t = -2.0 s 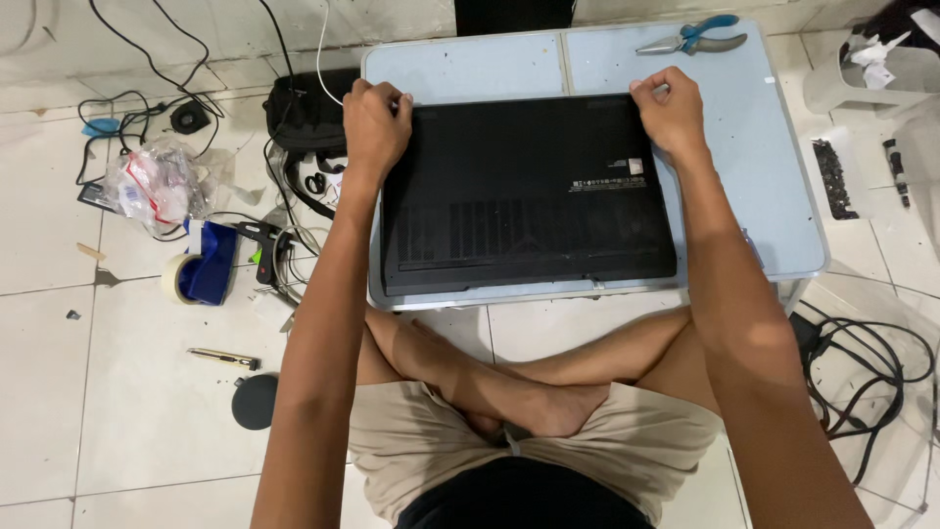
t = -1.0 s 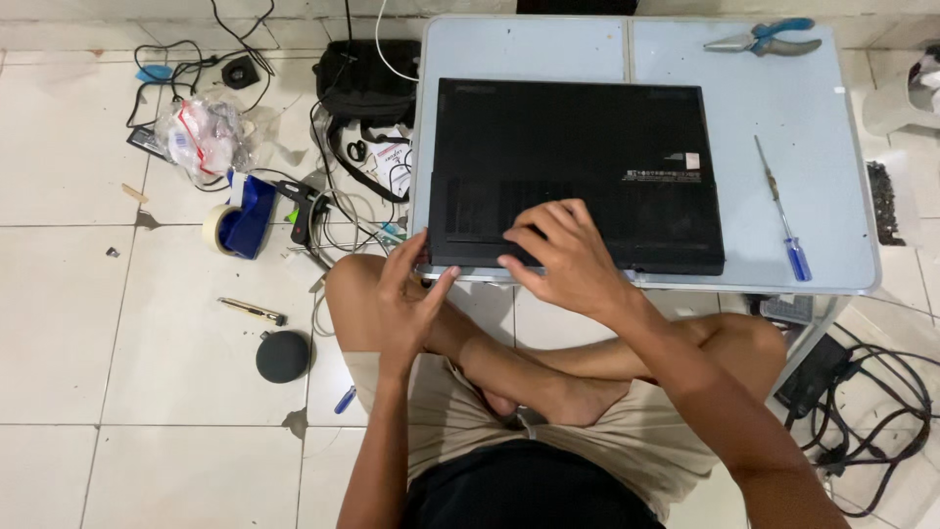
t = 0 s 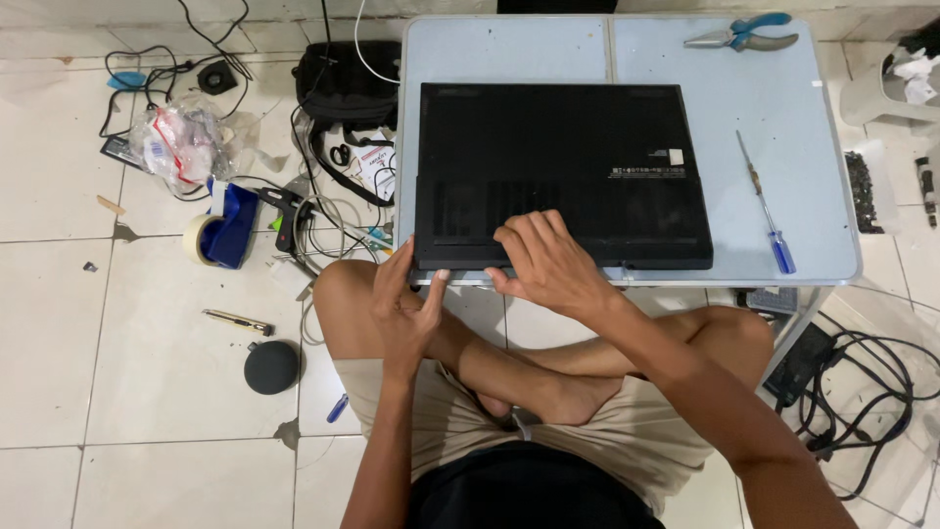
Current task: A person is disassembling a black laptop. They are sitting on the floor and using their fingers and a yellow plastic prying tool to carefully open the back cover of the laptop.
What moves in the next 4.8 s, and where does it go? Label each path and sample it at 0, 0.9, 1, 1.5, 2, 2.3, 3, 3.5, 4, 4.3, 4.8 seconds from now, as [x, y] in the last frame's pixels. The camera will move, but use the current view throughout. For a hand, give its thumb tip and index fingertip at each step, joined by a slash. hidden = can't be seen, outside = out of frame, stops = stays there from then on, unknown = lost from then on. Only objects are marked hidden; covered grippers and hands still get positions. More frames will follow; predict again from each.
black laptop: [560, 176] [560, 178] [556, 176] [568, 169] [599, 80] [618, 100] [603, 103] [608, 103] [617, 108] [613, 108] [627, 105]
left hand: [445, 278]/[413, 247] [437, 237]/[415, 212] [435, 192]/[422, 180] [428, 117]/[427, 114] [407, 57]/[391, 10] [410, 82]/[376, 25] [430, 42]/[422, 38] [518, 32]/[480, 27] [625, 31]/[568, 47] [602, 18]/[571, 34] [623, 2]/[590, 5]
right hand: [487, 277]/[497, 244] [589, 187]/[601, 167] [670, 144]/[705, 128] [720, 127]/[712, 148] [852, 83]/[824, 106] [844, 129]/[822, 130] [771, 105]/[778, 90] [685, 62]/[700, 59] [663, 65]/[693, 64] [650, 58]/[685, 52] [705, 39]/[719, 49]

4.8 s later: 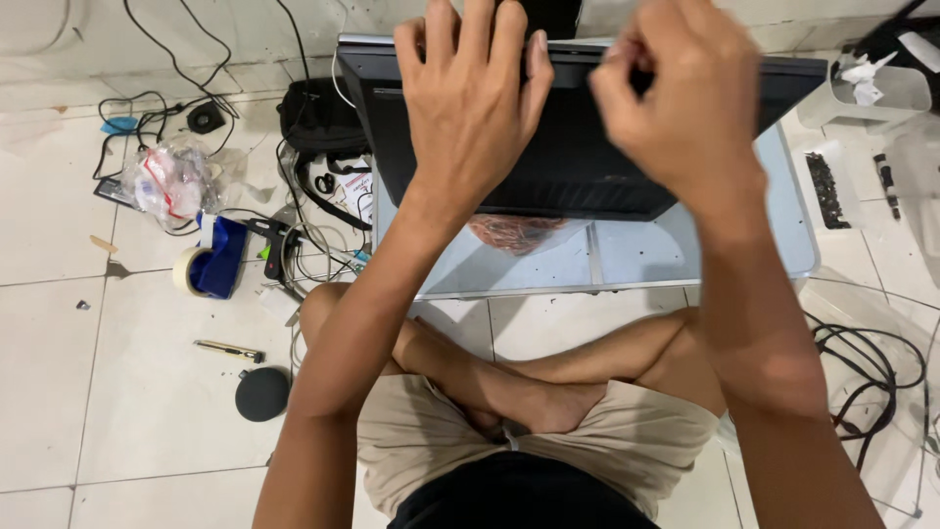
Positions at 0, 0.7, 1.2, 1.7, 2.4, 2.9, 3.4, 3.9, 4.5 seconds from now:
left hand: [538, 35]/[511, 39] [685, 42]/[641, 9] [726, 37]/[669, 32] [726, 42]/[693, 31] [717, 50]/[687, 45] [714, 49]/[670, 76] [713, 54]/[666, 82] [736, 76]/[676, 97] [728, 87]/[671, 106]
right hand: [622, 61]/[634, 70] [772, 74]/[768, 85] [853, 74]/[833, 91] [814, 126]/[800, 135] [762, 166]/[743, 178] [750, 173]/[733, 186] [730, 188]/[714, 199] [724, 201]/[729, 190] [727, 197]/[727, 193]

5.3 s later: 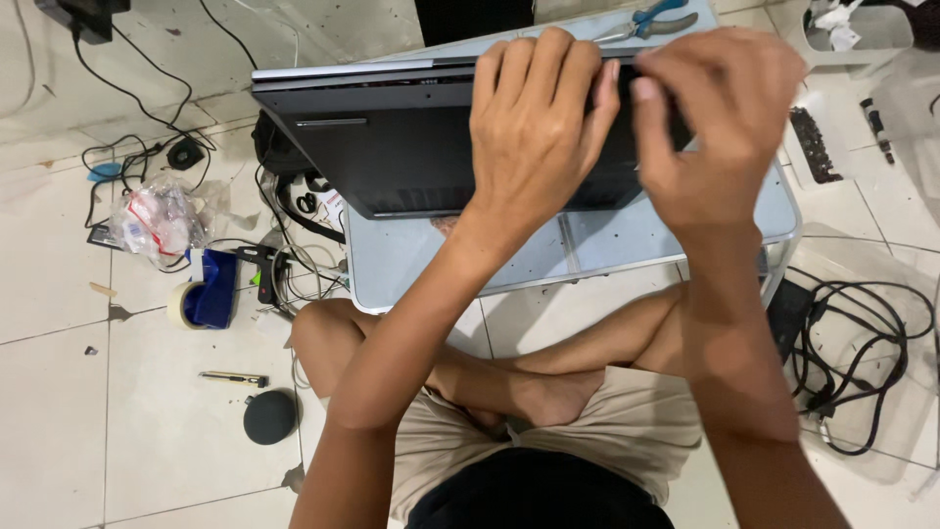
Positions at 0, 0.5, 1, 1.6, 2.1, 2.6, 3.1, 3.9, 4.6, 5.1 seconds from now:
black laptop: [492, 132] [501, 127] [498, 126] [492, 126] [491, 125] [473, 131] [472, 123] [477, 127] stops
left hand: [611, 64]/[588, 81] [474, 61]/[458, 74] [315, 85]/[257, 97] [312, 84]/[268, 94] [259, 118]/[262, 101] [270, 131]/[265, 124] [282, 147]/[275, 127] [297, 168]/[292, 150] [310, 188]/[311, 193] [311, 197]/[313, 205]
right hand: [650, 75]/[638, 69] [614, 88]/[621, 75] [608, 88]/[617, 69] [606, 81]/[616, 65] [601, 83]/[616, 65] [567, 79]/[588, 67] [385, 104]/[391, 86] [462, 87]/[469, 75] [460, 117]/[467, 98] [458, 125]/[465, 108]

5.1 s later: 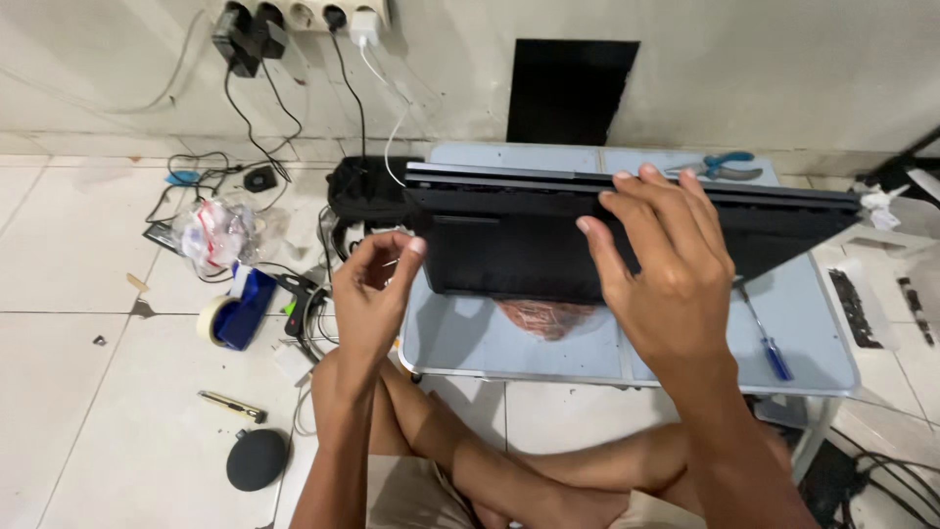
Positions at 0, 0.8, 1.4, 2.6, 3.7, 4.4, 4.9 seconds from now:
left hand: [417, 250]/[415, 258] [408, 235]/[413, 259] [426, 185]/[412, 212] [405, 194]/[405, 212] [399, 228]/[409, 256] stops
right hand: [589, 222]/[603, 209] [589, 226]/[605, 214] [584, 202]/[612, 213] [474, 189]/[532, 223] [468, 191]/[512, 223] [472, 188]/[532, 221] [473, 185]/[536, 216]

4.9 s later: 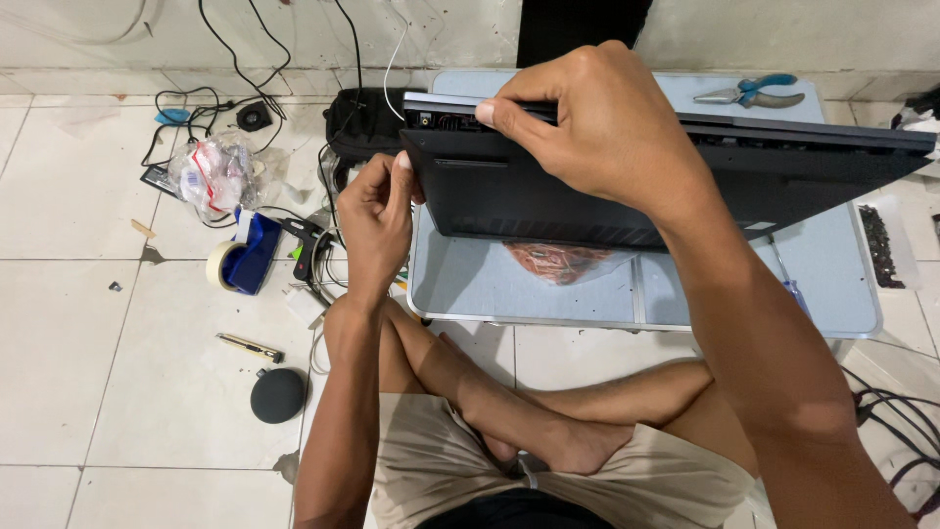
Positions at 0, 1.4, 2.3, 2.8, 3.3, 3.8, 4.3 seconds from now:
black laptop: [629, 172] [615, 172] [695, 146] [699, 150] [619, 178] [613, 176] [617, 149]
left hand: [405, 166]/[415, 205] [424, 95]/[433, 131] [402, 93]/[439, 107] [456, 183]/[483, 161] [445, 163]/[439, 158] [505, 192]/[432, 200] [517, 155]/[463, 142]
right hand: [483, 114]/[555, 149] [784, 228]/[731, 225] outside outside [710, 232]/[781, 159] [659, 232]/[749, 148] [622, 182]/[749, 119]

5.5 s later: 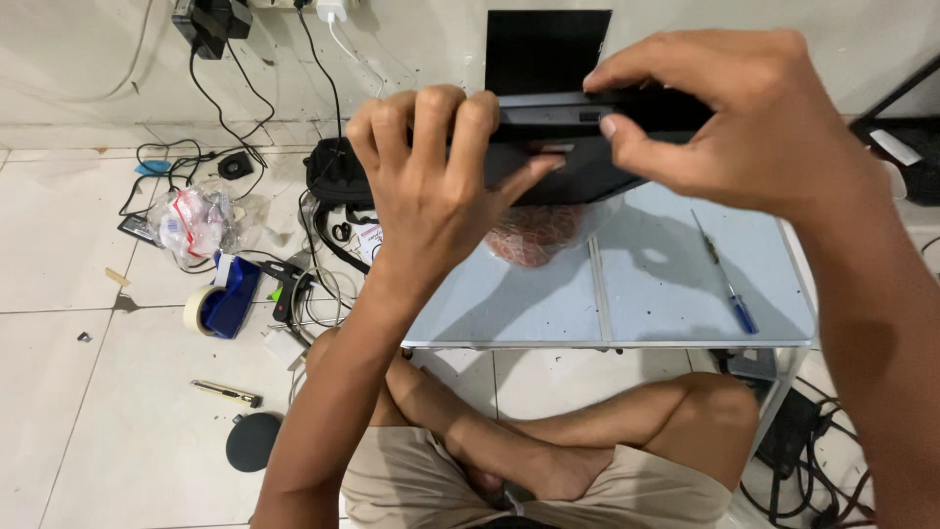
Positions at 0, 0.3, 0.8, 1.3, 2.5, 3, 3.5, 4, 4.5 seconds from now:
black laptop: [546, 144] [552, 136] [550, 134] [561, 157] [570, 170] stops
left hand: [563, 165]/[482, 123] [562, 159]/[479, 110] [560, 154]/[472, 119] [525, 153]/[478, 169] [506, 177]/[459, 193] [476, 148]/[430, 166] [410, 177]/[388, 194] [447, 182]/[396, 196] [475, 181]/[399, 197]
right hand: [607, 122]/[599, 103] [639, 117]/[612, 88] [635, 156]/[635, 80] [618, 170]/[686, 142] [628, 196]/[690, 163] [630, 199]/[685, 162] [633, 204]/[686, 163] [634, 201]/[689, 162] [622, 198]/[688, 166]

